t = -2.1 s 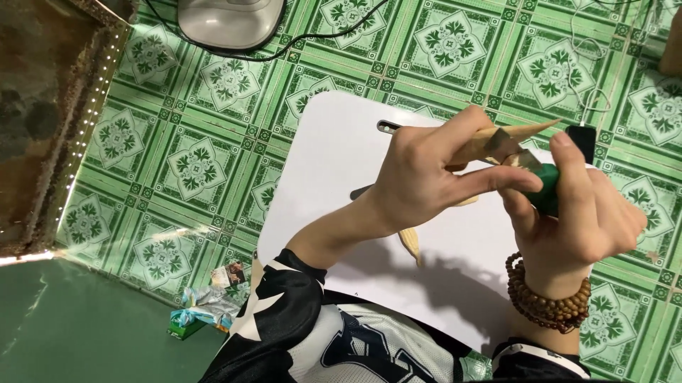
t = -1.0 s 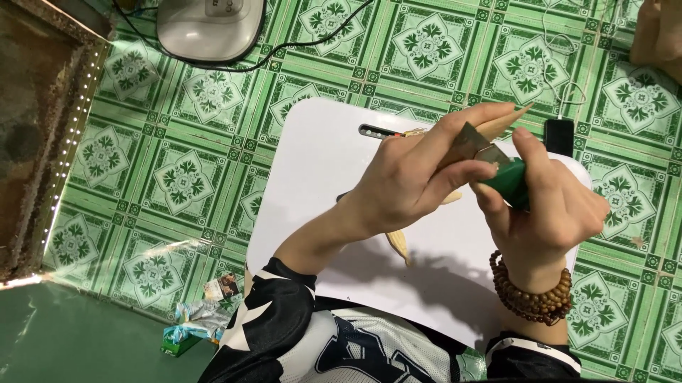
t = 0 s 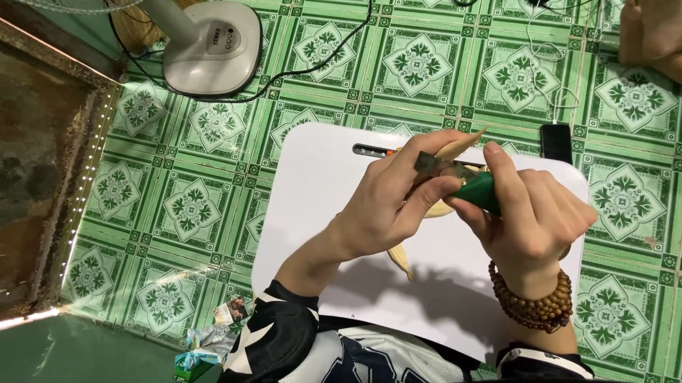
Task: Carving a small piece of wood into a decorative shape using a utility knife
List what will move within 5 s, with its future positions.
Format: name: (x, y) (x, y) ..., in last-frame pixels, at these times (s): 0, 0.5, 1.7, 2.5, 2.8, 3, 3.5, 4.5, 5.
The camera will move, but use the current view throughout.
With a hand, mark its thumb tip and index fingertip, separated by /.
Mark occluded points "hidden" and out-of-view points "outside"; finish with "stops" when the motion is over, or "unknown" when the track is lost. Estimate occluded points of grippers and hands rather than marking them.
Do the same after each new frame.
green-handled utility knife: (480, 190) (478, 186) (478, 194) (481, 197) (479, 192) (480, 194) (480, 193) (567, 154) (502, 179)
large pointed leaf-shaped wood piece: (447, 153) (440, 153) (448, 161) (443, 166) (426, 168) (435, 166) (447, 162) (430, 141) (430, 144)
left hand: (454, 183)/(462, 137) (454, 180)/(463, 129) (460, 190)/(474, 137) (464, 200)/(464, 151) (459, 186)/(450, 157) (464, 196)/(458, 153) (457, 196)/(461, 149) (428, 166)/(462, 117) (430, 169)/(457, 112)
right hand: (450, 183)/(492, 141) (451, 184)/(492, 138) (447, 193)/(487, 145) (449, 192)/(488, 145) (447, 186)/(496, 140) (448, 189)/(488, 142) (449, 189)/(496, 142) (549, 145)/(561, 100) (469, 181)/(496, 141)

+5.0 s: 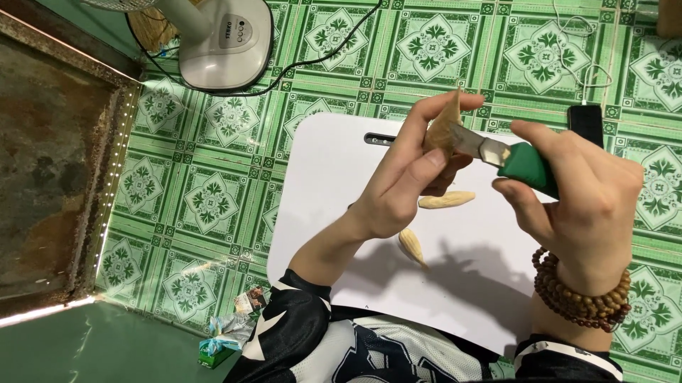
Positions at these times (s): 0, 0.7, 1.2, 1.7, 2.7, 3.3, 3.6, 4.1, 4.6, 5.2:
green-handled utility knife: (523, 167) (501, 171) (505, 172) (503, 172) (497, 172) (504, 168) (505, 171) (506, 176) (521, 174) (537, 174)
large pointed leaf-shaped wood piece: (442, 132) (455, 140) (453, 139) (457, 142) (458, 138) (460, 139) (453, 145) (449, 153) (449, 160) (460, 154)
left hand: (443, 159)/(472, 98) (468, 172)/(479, 131) (476, 170)/(470, 142) (466, 178)/(477, 132) (466, 169)/(478, 122) (479, 165)/(477, 121) (477, 173)/(479, 144) (477, 189)/(476, 158) (488, 177)/(461, 176) (504, 177)/(463, 177)
right hand: (487, 170)/(516, 127) (471, 174)/(511, 137) (473, 171)/(520, 131) (470, 169)/(511, 136) (469, 171)/(508, 130) (477, 169)/(527, 121) (474, 166)/(514, 121) (474, 169)/(520, 131) (490, 166)/(537, 122) (501, 169)/(555, 126)

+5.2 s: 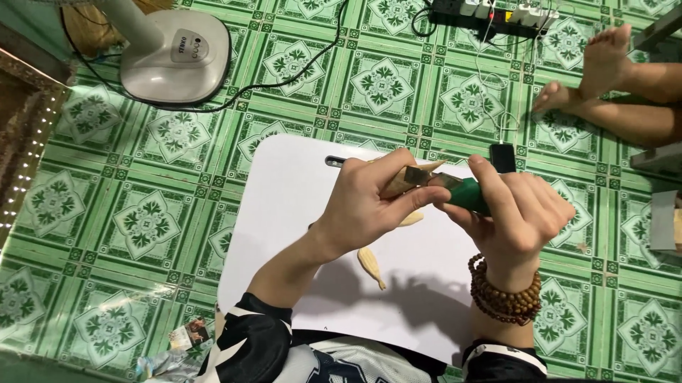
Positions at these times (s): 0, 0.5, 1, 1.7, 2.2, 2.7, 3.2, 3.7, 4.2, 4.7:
green-handled utility knife: (466, 194) (495, 193) (499, 175) (478, 182) (471, 188) (454, 196) (452, 192) (452, 191) (461, 189) (447, 194)
large pointed leaf-shaped wood piece: (405, 179) (393, 180) (403, 164) (397, 165) (406, 164) (411, 168) (411, 167) (412, 164) stops
left hand: (442, 197)/(410, 199) (436, 191)/(413, 192) (414, 174)/(423, 168) (407, 182)/(416, 167) (408, 177)/(428, 140) (423, 206)/(422, 164) (426, 199)/(415, 166) (427, 199)/(419, 156) (433, 193)/(423, 162) (421, 198)/(422, 155)
right hand: (438, 191)/(474, 155) (461, 192)/(505, 149) (455, 182)/(490, 143) (447, 196)/(471, 153) (436, 199)/(458, 158) (427, 204)/(439, 166) (427, 184)/(452, 153) (427, 187)/(446, 157) (437, 184)/(464, 147) (425, 189)/(448, 154)

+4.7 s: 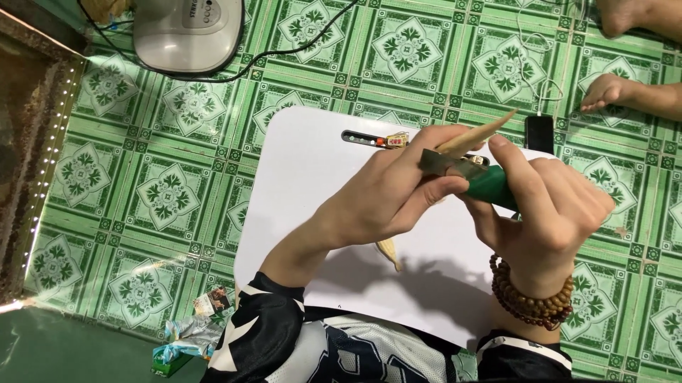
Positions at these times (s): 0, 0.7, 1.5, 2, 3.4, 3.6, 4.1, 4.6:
green-handled utility knife: (487, 182) (494, 194) (491, 185) stops
large pointed leaf-shaped wood piece: (462, 143) (479, 152) (472, 143) (473, 140) (470, 133) (467, 133) (465, 138) (455, 139)
left hand: (461, 185)/(469, 133) (471, 207)/(488, 120) (471, 187)/(477, 126) (473, 191)/(474, 119) (474, 175)/(475, 108) (472, 179)/(473, 105) (467, 187)/(473, 111) (466, 186)/(472, 116)
right hand: (462, 174)/(496, 136) (466, 189)/(495, 147) (461, 168)/(506, 133) (458, 173)/(499, 132) (460, 166)/(503, 126) (456, 171)/(489, 133) stops

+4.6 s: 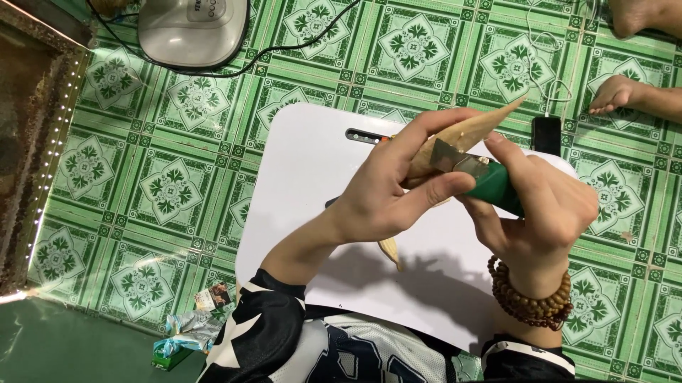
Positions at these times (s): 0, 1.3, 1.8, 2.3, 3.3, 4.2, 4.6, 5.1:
green-handled utility knife: (492, 183) (498, 184) (500, 182) (573, 179) (512, 181) (521, 173) (524, 169) (492, 181)
large pointed leaf-shaped wood piece: (458, 138) (460, 146) (458, 148) (438, 147) (470, 155) (437, 140) (456, 126) (467, 138)
left hand: (469, 186)/(476, 115) (473, 188)/(478, 128) (475, 186)/(475, 135) (458, 164)/(477, 134) (467, 181)/(502, 131) (476, 173)/(472, 131) (445, 150)/(480, 108) (469, 184)/(488, 119)
right hand: (458, 174)/(491, 136) (466, 165)/(507, 132) (469, 163)/(511, 131) (533, 166)/(592, 120) (486, 170)/(515, 142) (490, 159)/(523, 131) (485, 162)/(526, 131) (463, 169)/(488, 143)

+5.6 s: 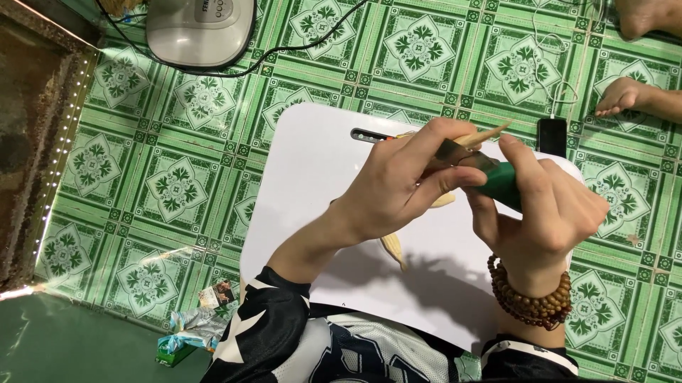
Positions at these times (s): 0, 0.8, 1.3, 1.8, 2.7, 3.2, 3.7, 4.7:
green-handled utility knife: (500, 181) (546, 181) (496, 180) (488, 185) (489, 185) (513, 186) (494, 192) (497, 190)
large pointed leaf-shaped wood piece: (466, 143) (451, 129) (446, 142) (446, 149) (449, 146) (433, 161) (445, 154) (461, 151)
left hand: (477, 185)/(478, 136) (435, 142)/(465, 117) (454, 193)/(467, 143) (465, 195)/(457, 159) (461, 191)/(457, 151) (473, 193)/(426, 178) (466, 207)/(460, 160) (471, 198)/(470, 152)
right hand: (470, 165)/(506, 132) (506, 168)/(543, 132) (469, 173)/(496, 142) (462, 171)/(489, 141) (463, 173)/(494, 141) (483, 184)/(526, 135) (464, 180)/(490, 151) (465, 180)/(494, 149)

